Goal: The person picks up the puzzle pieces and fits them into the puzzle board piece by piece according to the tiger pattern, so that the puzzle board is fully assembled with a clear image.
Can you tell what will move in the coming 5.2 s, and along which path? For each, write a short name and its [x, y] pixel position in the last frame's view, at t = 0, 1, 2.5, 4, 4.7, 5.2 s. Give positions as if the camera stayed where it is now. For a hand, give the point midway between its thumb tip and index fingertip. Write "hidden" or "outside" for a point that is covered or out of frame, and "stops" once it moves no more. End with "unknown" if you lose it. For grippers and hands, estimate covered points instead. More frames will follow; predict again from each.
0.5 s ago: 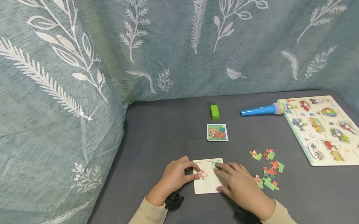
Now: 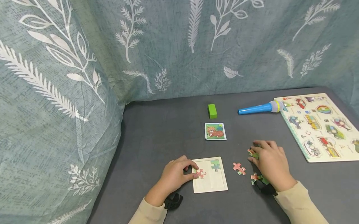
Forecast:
square wooden puzzle board: [209, 175] [209, 175] [209, 175] [207, 180] [210, 166] [210, 167]
orange tiger body puzzle piece: [240, 169] [240, 169] [240, 169] [238, 168] [223, 154] [211, 164]
green corner puzzle piece with paw: [254, 154] [202, 182] [200, 187] [201, 180] stops
left hand: [191, 171] [191, 170] [191, 171] [188, 182] [191, 175] [193, 173]
right hand: [238, 153] [195, 175] [194, 186] [226, 164] [214, 150] [206, 162]

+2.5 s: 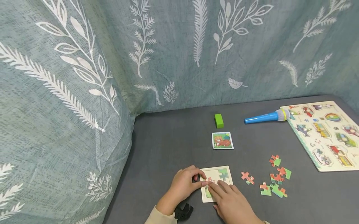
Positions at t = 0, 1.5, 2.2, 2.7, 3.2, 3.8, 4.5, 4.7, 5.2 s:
square wooden puzzle board: [217, 184] [216, 188] [218, 174] stops
orange tiger body puzzle piece: [248, 178] [246, 176] [231, 162] [219, 172] [215, 173] stops
green corner puzzle piece with paw: [209, 192] [209, 183] stops
left hand: [199, 179] [196, 190] [199, 183] stops
right hand: [203, 195] [234, 172] [221, 157] [214, 170] [208, 171] [209, 176] stops

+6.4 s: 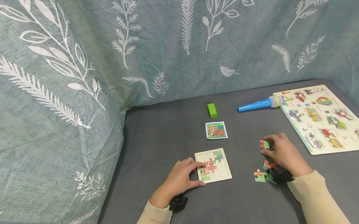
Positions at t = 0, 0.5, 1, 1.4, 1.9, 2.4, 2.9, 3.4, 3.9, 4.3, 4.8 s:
orange and grass-green edge puzzle piece: [264, 144] [256, 145] [243, 149] [214, 170] [213, 174] hidden hidden hidden [214, 174] stops
right hand: [253, 147] [249, 145] [228, 150] [205, 166] [202, 173] [201, 178] [201, 179] [201, 180] [203, 181] [220, 174] [246, 177]

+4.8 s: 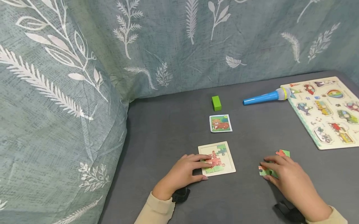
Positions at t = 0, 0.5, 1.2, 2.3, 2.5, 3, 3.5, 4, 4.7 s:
green corner puzzle piece with ear: [263, 170] [256, 161] [227, 153] [205, 151] stops
right hand: [251, 171] [245, 161] [219, 152] [197, 148] [196, 147] [194, 149] [198, 153] [247, 169] [265, 182]

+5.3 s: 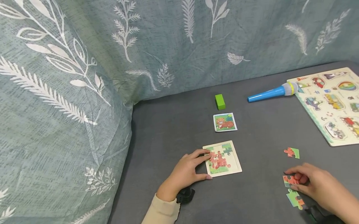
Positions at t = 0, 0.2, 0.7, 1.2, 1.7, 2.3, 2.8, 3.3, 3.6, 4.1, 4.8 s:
orange and teal edge puzzle piece: [291, 181] [290, 182] [291, 175] [251, 142] [234, 137] [228, 156] stops
green puzzle piece with orange tip: [295, 198] [295, 198] [295, 198] [295, 198] [295, 198] [295, 198] [295, 198] [295, 198] [295, 198] [291, 205] [224, 147]
right hand: [277, 180] [277, 181] [275, 176] [240, 144] [223, 136] [220, 155] [220, 158] [231, 161] [268, 184] [275, 195] [218, 145]

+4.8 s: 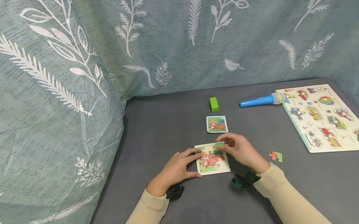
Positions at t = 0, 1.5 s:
green puzzle piece with orange tip: [219, 145] [209, 151]
right hand: [211, 145] [237, 149]

